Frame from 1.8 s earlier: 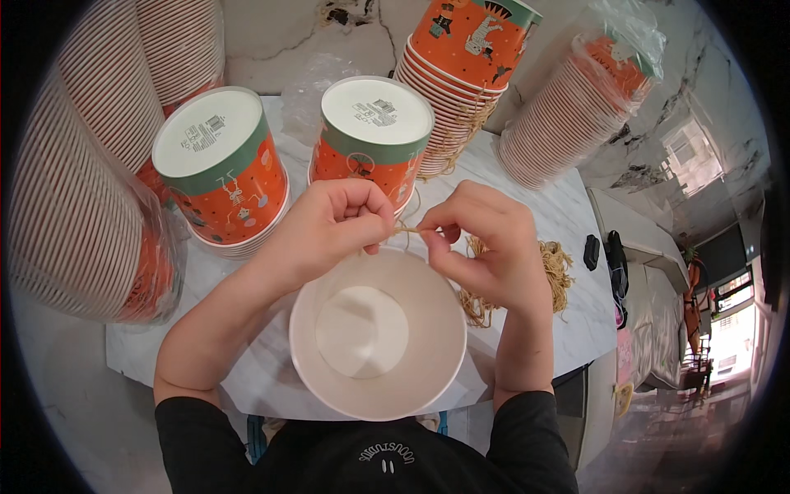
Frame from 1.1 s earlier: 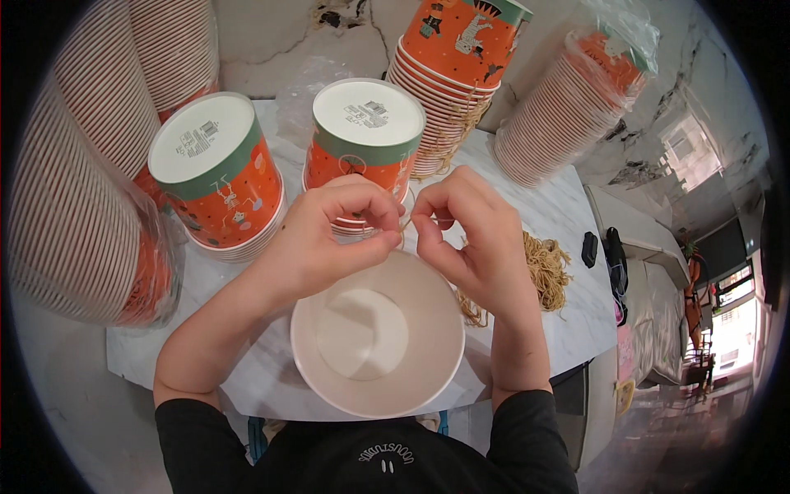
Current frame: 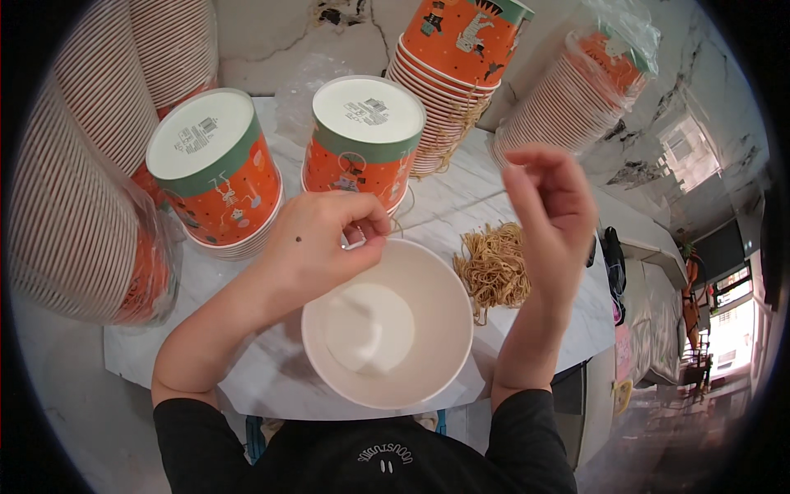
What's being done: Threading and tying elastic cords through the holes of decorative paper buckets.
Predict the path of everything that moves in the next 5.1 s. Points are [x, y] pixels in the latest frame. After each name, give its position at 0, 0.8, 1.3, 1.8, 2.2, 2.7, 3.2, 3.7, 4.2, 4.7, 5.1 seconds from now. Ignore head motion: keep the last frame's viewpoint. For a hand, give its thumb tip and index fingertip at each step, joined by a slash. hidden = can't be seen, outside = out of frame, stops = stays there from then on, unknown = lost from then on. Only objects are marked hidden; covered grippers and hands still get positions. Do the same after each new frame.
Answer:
orange Halloween paper bucket: [385, 324] [374, 267] [376, 282] [370, 280] [373, 280] [352, 259] [369, 286] [357, 274] [334, 281] [336, 260] [356, 277]
tan elastic cord: [444, 215] [445, 217] [391, 243] [377, 258] [374, 242] [416, 294] [407, 244] [406, 241] [388, 252] [451, 221] [400, 310]
left hand: [376, 243]/[373, 231] [414, 304]/[422, 288] [376, 250]/[378, 249] [366, 243]/[349, 271] [373, 233]/[359, 253] [365, 323]/[394, 290] [386, 270]/[403, 226] [378, 260]/[405, 227] [372, 260]/[384, 242] [370, 268]/[393, 263] [362, 254]/[381, 258]
right hand: [516, 173]/[519, 158] [558, 228]/[479, 180] [387, 268]/[384, 212] [400, 269]/[401, 254] [396, 256]/[397, 245] [444, 286]/[442, 279] [418, 268]/[424, 257] [411, 262]/[415, 247] [396, 277]/[395, 265] [470, 229]/[469, 225] [424, 271]/[402, 253]

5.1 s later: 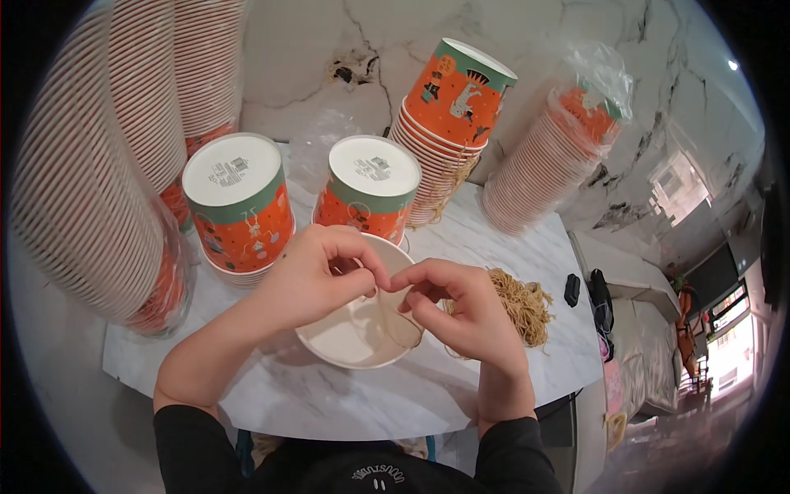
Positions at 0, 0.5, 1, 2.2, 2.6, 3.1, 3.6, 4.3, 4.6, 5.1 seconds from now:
orange Halloween paper bucket: [358, 306] [361, 300] [361, 300] [364, 307] [339, 303] [343, 299] [391, 359] [363, 342] [363, 333] [378, 359]
tan elastic cord: [395, 336] [366, 302] [366, 302] [360, 299] [374, 308] [390, 306] [388, 277] [397, 268] [366, 278] [372, 319]
left hand: [365, 286]/[380, 290] [239, 176]/[246, 156] [300, 236]/[304, 223] [328, 264]/[335, 252] [359, 307]/[371, 290] [382, 314]/[378, 317] [382, 277]/[383, 291] [360, 254]/[368, 278] [341, 241]/[355, 261] [392, 278]/[400, 285]
right hand: [416, 302]/[398, 287] [403, 304]/[419, 285] [431, 270]/[446, 261] [409, 379]/[411, 362] [401, 350]/[394, 357] [410, 346]/[412, 344] [410, 323]/[412, 317] [418, 247]/[415, 237] [403, 235]/[400, 232] [404, 237]/[388, 242]

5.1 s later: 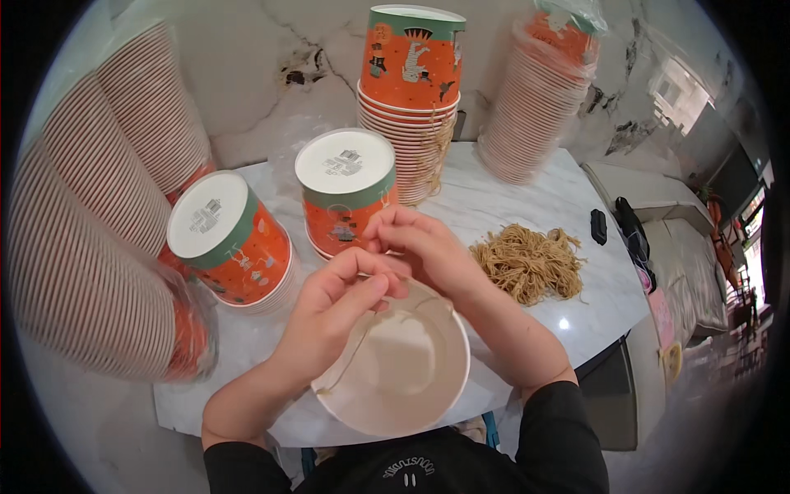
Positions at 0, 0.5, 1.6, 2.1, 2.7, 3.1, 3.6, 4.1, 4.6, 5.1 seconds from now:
orange Halloween paper bucket: [391, 358] [391, 334] [363, 349] [357, 348] [351, 353] [348, 348] [361, 336] [358, 339] [356, 334] [344, 349]
tan elastic cord: [377, 319] [411, 280] [335, 365] [336, 358] [330, 346] [317, 353] [354, 279] [348, 280] [317, 333] [293, 346]
left hand: [378, 276]/[391, 280] [400, 296]/[399, 293] [367, 314]/[353, 305] [350, 297]/[352, 290] [334, 284]/[332, 282] [347, 284]/[340, 279] [355, 301]/[337, 293] [358, 284]/[342, 283] [354, 261]/[347, 267] [361, 279]/[359, 281]
right hand: [385, 226]/[371, 236] [428, 268]/[425, 262] [386, 290]/[384, 276] [380, 290]/[370, 268] [383, 291]/[382, 280] [374, 266]/[376, 263] [386, 258]/[388, 247] [381, 283]/[382, 266] [367, 281]/[367, 270] [379, 293]/[377, 281]

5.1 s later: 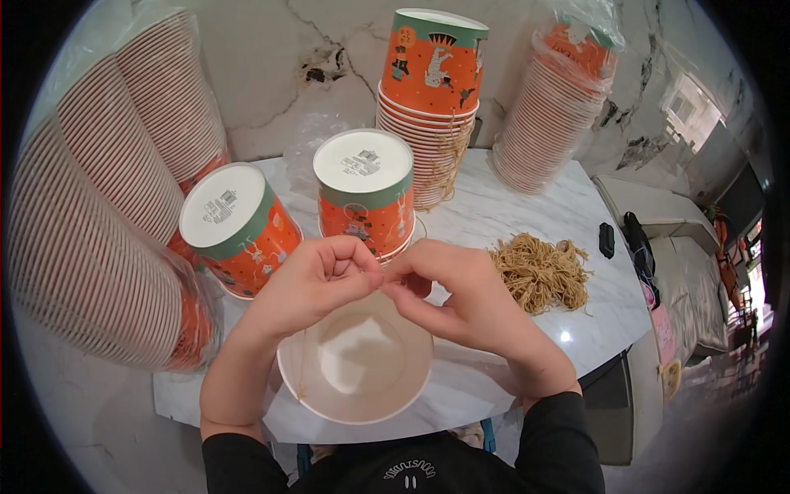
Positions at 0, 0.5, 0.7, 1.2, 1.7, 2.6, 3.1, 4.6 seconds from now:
orange Halloween paper bucket: [355, 347] [368, 339] [370, 341] [368, 335] [359, 343] stops
tan elastic cord: [305, 341] [324, 347] [325, 351] [320, 350] [315, 347] [315, 334] [315, 332] [308, 330]
left hand: [377, 278]/[374, 280] [369, 272]/[362, 263] [370, 271]/[363, 261] [367, 261]/[363, 252] [374, 272]/[366, 266] [368, 256]/[360, 256] [382, 275]/[374, 251] [360, 286]/[357, 252]
right hand: [395, 294]/[393, 282] [385, 267]/[385, 260] [388, 258]/[388, 251] [387, 264]/[387, 262] [389, 258]/[387, 264] [394, 270]/[391, 259] [393, 273]/[387, 264] [407, 284]/[398, 268]

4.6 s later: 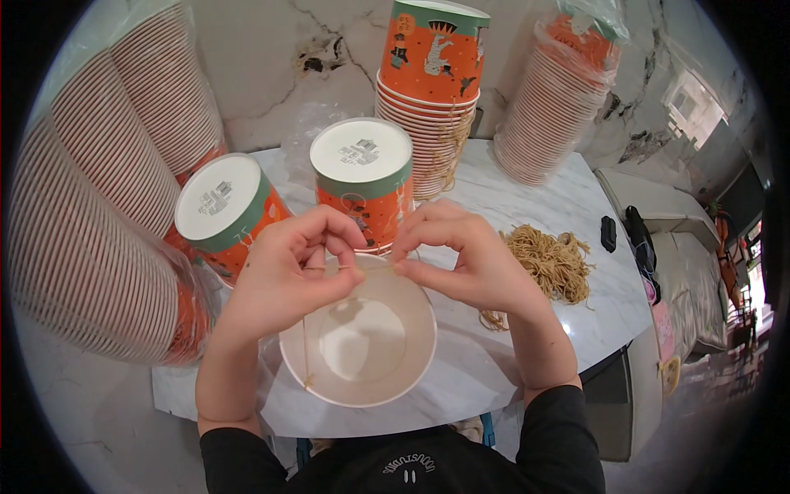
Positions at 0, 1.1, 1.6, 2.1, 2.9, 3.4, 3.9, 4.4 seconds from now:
orange Halloween paper bucket: [358, 331] [339, 331] [324, 323] [486, 269] [391, 124] [368, 128] [353, 171] [353, 171]
tan elastic cord: [305, 324] [358, 290] [299, 304] [466, 356] hidden hidden hidden hidden
left hand: [358, 278]/[355, 243] [338, 281]/[312, 265] [224, 301]/[186, 287] [337, 363]/[377, 337] [325, 228]/[315, 158] [359, 274]/[350, 242] [366, 320]/[354, 281] [258, 222]/[230, 194]
right hand: [406, 275]/[397, 260] [382, 302]/[380, 291] [374, 280]/[377, 262] [556, 247]/[575, 244] [419, 204]/[416, 197] [428, 191]/[431, 180] [426, 208]/[426, 179] [380, 252]/[364, 225]

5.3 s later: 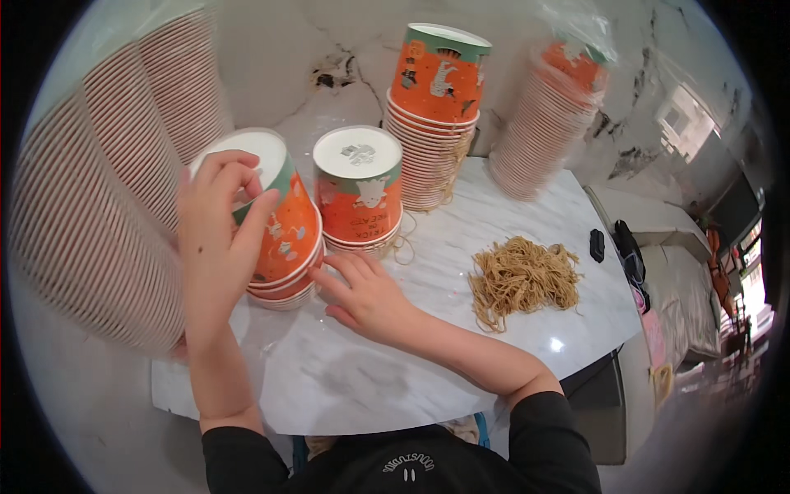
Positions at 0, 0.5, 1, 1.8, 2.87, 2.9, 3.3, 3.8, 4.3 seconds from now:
orange Halloween paper bucket: [262, 203] [149, 151] [373, 299] [336, 274] [335, 281] [335, 281] [335, 281] [356, 301] [375, 299]
tan elastic cord: hidden hidden hidden [450, 286] [410, 390] [409, 391] [407, 389] [421, 340] [422, 325]
left hand: [267, 198]/[250, 194] [102, 303]/[86, 276] [304, 296]/[326, 284] [268, 298]/[283, 281] [410, 403]/[399, 399] [410, 405]/[398, 401] [346, 371]/[352, 354] [419, 364]/[412, 329] [421, 363]/[423, 318]
right hand: [331, 309]/[315, 273] [341, 283]/[336, 258] [467, 271]/[474, 269] [455, 293]/[453, 289] [425, 392]/[418, 386] [424, 393]/[417, 388] [421, 384]/[417, 386] [430, 347]/[429, 341] [427, 338]/[433, 327]

